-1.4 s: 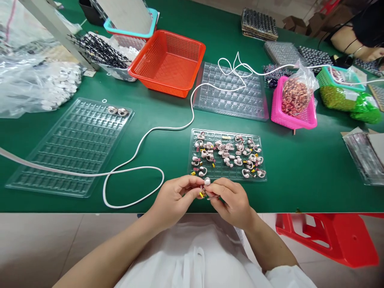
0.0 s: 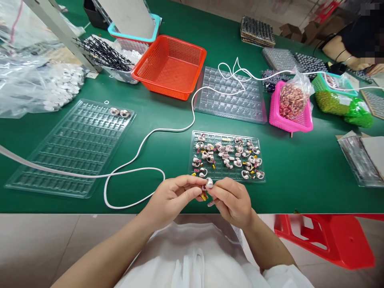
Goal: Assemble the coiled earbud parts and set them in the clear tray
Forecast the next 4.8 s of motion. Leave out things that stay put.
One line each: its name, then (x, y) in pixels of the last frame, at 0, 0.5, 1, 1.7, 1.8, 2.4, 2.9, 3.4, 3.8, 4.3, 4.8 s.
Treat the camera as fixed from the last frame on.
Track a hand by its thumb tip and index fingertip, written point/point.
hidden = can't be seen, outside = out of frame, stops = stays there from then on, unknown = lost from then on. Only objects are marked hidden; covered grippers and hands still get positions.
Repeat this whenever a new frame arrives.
white ear-hook earbud with yellow battery: (207, 187) (205, 187) (205, 187) (203, 184) (202, 184) (201, 183) (202, 182) (207, 185) (207, 189) (207, 193) (207, 200)
metal tweezers: (214, 202) (219, 197) (209, 200) (213, 194) (212, 193) (218, 191) (219, 183) (221, 183) (222, 184) (222, 187) (224, 196)
left hand: (204, 189)/(208, 184) (205, 185)/(205, 186) (205, 186)/(204, 186) (206, 186)/(204, 186) (206, 185)/(204, 185) (204, 182)/(202, 171) (207, 178)/(205, 171) (206, 184)/(210, 177) (206, 187)/(213, 180) (204, 190)/(214, 184) (203, 197)/(218, 189)
right hand: (215, 195)/(205, 191) (213, 193)/(207, 192) (212, 194)/(202, 190) (210, 191)/(203, 190) (210, 191)/(202, 190) (213, 188)/(205, 184) (205, 187)/(205, 183) (207, 184)/(211, 186) (207, 188)/(214, 188) (208, 190)/(214, 191) (208, 197)/(215, 197)

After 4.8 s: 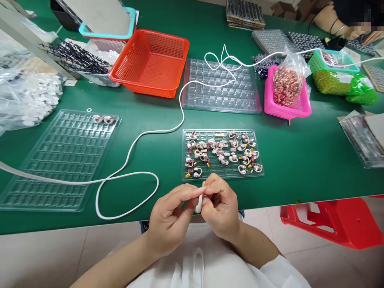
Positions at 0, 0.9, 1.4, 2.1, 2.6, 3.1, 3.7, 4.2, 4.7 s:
white ear-hook earbud with yellow battery: (199, 202) (199, 186) (200, 188) (198, 185) (195, 183) (192, 177) stops
metal tweezers: (217, 196) (215, 179) (216, 180) (213, 178) (212, 179) (233, 178) (233, 182) (228, 188) (228, 188)
left hand: (195, 200)/(208, 191) (200, 186)/(202, 178) (200, 187)/(207, 177) (198, 183)/(204, 178) (198, 180)/(199, 175) (195, 172)/(195, 171) (195, 173)/(197, 171) (196, 176)/(196, 172) (195, 176)/(195, 171)
right hand: (202, 199)/(208, 198) (201, 189)/(208, 186) (202, 189)/(208, 186) (199, 187)/(204, 184) (195, 187)/(198, 183) (240, 175)/(220, 173) (231, 186)/(230, 180) (226, 192)/(225, 187) (224, 191)/(224, 186)

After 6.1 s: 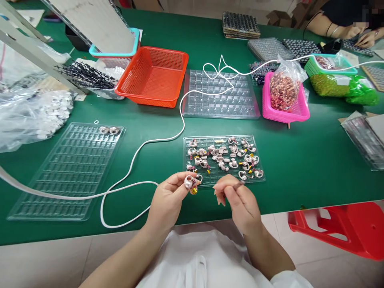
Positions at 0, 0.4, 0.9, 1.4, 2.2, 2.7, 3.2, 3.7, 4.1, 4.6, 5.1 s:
white ear-hook earbud with yellow battery: (190, 184) (194, 189) (194, 188) (196, 188) (200, 189) (200, 192) (199, 199) (205, 199) (200, 199) (197, 201) (194, 195)
metal tweezers: (230, 186) (212, 194) (212, 193) (212, 193) (211, 192) (213, 192) (215, 189) (217, 189) (214, 190) (214, 194) (208, 190)
left hand: (194, 177)/(195, 175) (196, 186)/(200, 181) (195, 184)/(198, 178) (198, 185)/(199, 180) (198, 189)/(202, 182) (198, 190)/(203, 186) (197, 197)/(205, 193) (201, 200)/(208, 192) (197, 197)/(206, 190) (193, 201)/(203, 195) (190, 195)/(198, 189)
right hand: (228, 187)/(215, 190) (199, 194)/(198, 194) (200, 197)/(200, 194) (200, 192)/(201, 193) (202, 188)/(206, 192) (202, 190)/(209, 188) (200, 198)/(205, 196) (204, 194)/(207, 194) (202, 196)/(203, 191) (200, 199)/(198, 200) (195, 192)/(194, 196)

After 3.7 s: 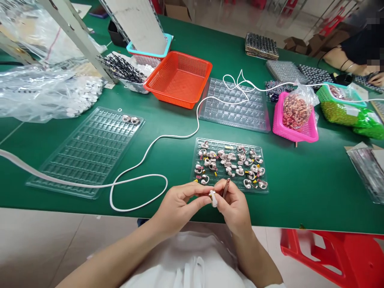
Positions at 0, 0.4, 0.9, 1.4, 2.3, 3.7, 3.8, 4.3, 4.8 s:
white ear-hook earbud with yellow battery: (213, 198) (209, 198) (206, 199) (203, 193) (205, 198) (201, 181) (201, 181) (205, 188) (206, 189)
metal tweezers: (225, 191) (222, 191) (222, 196) (216, 191) (221, 197) (234, 204) (238, 204) (252, 200) (243, 198)
left hand: (210, 198)/(217, 192) (206, 195)/(216, 190) (203, 198)/(214, 193) (199, 192)/(209, 188) (203, 194)/(211, 192) (208, 180)/(207, 183) (207, 180)/(205, 184) (207, 186)/(208, 185) (207, 187)/(208, 184)
right hand: (213, 194)/(215, 195) (211, 195)/(212, 191) (209, 197)/(206, 199) (204, 191)/(202, 194) (208, 195)/(206, 198) (230, 204)/(220, 200) (229, 203)/(221, 197) (238, 200)/(241, 192) (229, 200)/(233, 192)

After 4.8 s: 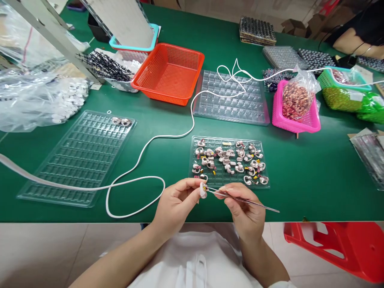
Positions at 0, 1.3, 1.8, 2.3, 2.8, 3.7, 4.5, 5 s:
metal tweezers: (242, 199) (242, 199) (241, 197) (236, 188) (237, 232) (244, 207) (242, 216) (230, 194)
left hand: (205, 189)/(206, 185) (205, 187)/(205, 185) (205, 189)/(206, 185) (208, 192)/(209, 190) (206, 189)/(208, 186) (203, 187)/(205, 184) (201, 186)/(203, 182) (208, 186)/(210, 178)
right hand: (228, 201)/(231, 194) (229, 200)/(231, 194) (228, 198)/(229, 192) (232, 192)/(230, 188) (224, 219)/(211, 218) (224, 205)/(228, 199) (223, 211)/(223, 205) (226, 198)/(218, 190)

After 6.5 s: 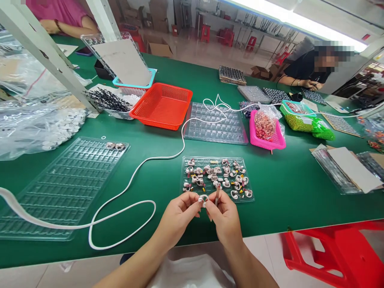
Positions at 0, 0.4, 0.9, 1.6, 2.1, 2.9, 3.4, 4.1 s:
white ear-hook earbud with yellow battery: (203, 199) (204, 204) (195, 199) (196, 202) (198, 203) (199, 205) (198, 207) (195, 203)
metal tweezers: (217, 197) (218, 197) (235, 198) (228, 202) (227, 201) (225, 197) (224, 197) (224, 202)
left hand: (206, 200)/(204, 205) (202, 207)/(206, 196) (194, 201)/(196, 199) (195, 205)/(197, 202) (197, 206)/(198, 203) (197, 208)/(200, 207) (197, 208)/(199, 209) (195, 205)/(196, 202)
right hand: (206, 200)/(208, 205) (206, 203)/(211, 208) (238, 192)/(221, 196) (224, 203)/(216, 200) (222, 202)/(213, 200) (222, 197)/(213, 199) (222, 196)/(214, 198) (220, 203)/(212, 200)

